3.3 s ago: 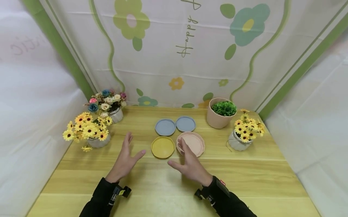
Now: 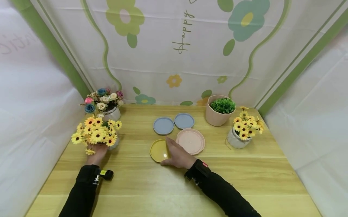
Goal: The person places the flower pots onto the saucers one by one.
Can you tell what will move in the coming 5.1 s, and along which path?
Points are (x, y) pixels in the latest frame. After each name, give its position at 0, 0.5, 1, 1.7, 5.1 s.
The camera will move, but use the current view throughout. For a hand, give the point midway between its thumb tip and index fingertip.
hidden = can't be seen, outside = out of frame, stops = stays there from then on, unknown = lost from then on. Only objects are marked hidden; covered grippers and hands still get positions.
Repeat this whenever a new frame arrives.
white pot of yellow daisies: (100, 134) (108, 135) (118, 137) (134, 140) (157, 151)
left hand: (88, 146) (98, 146) (108, 147) (128, 145) (154, 150)

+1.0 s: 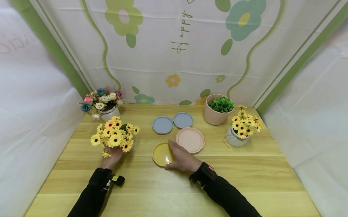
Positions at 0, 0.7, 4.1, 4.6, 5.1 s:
white pot of yellow daisies: (117, 136) (133, 139) (156, 149) (145, 147) (137, 142)
left hand: (108, 146) (128, 144) (153, 149) (142, 149) (135, 144)

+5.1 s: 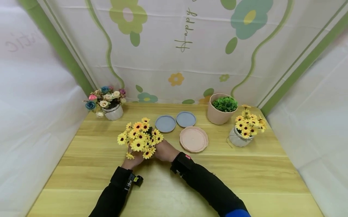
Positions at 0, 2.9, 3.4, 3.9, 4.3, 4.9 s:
white pot of yellow daisies: (140, 140) (146, 103) stops
blue saucer: (165, 124) (165, 124) (165, 124) (165, 124) (164, 110) (166, 110)
left hand: (138, 142) (146, 110) unknown
right hand: (147, 146) (149, 112) (149, 111) (161, 114) (169, 115) (169, 118)

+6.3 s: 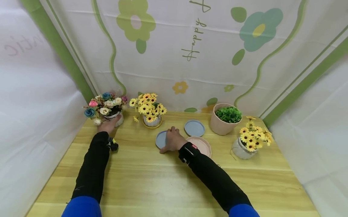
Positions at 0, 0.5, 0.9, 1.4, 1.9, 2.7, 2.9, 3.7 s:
blue saucer: (163, 140) (165, 153) (169, 161) (176, 167) (181, 169) stops
white pot of multicolored roses: (107, 109) (108, 108) (108, 109) (107, 110) (108, 113) (109, 122) (109, 125) (116, 139)
left hand: (109, 115) (109, 115) (109, 115) (109, 116) (109, 120) (107, 130) (108, 133) (121, 145)
right hand: (163, 143) (163, 154) (166, 162) (172, 168) (176, 169) stops

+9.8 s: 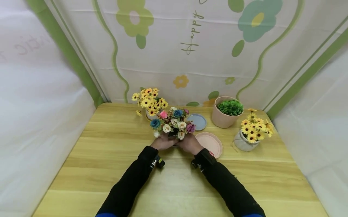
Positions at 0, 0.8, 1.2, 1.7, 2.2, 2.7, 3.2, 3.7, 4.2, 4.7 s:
blue saucer: (176, 146) (175, 133) (174, 129) (175, 125) (174, 123) stops
white pot of multicolored roses: (173, 124) (173, 114) (173, 110) (173, 106) stops
left hand: (177, 140) (173, 124) (172, 123) (173, 119) (170, 115) (172, 115) (170, 117) (193, 138) (206, 148) (206, 147)
right hand: (174, 136) (175, 125) (174, 121) (174, 118) (174, 116) (173, 116) (183, 118) (211, 110) (218, 115) (219, 114)

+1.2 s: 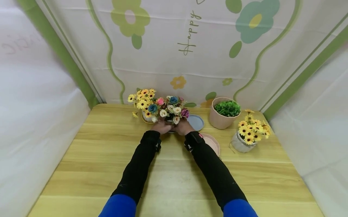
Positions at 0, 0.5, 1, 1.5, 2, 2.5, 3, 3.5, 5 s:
blue saucer: (171, 131) (172, 127) (171, 125) stops
pink scalloped saucer: (209, 145) (209, 145) (209, 145) (209, 145) (209, 145) (209, 145) (207, 149) (207, 148) (188, 153)
left hand: (169, 125) (170, 120) (167, 116) (169, 116) (167, 118) (190, 139) (203, 150) (203, 149) (183, 153)
right hand: (171, 122) (171, 120) (171, 117) (170, 117) (180, 119) (208, 112) (216, 116) stops

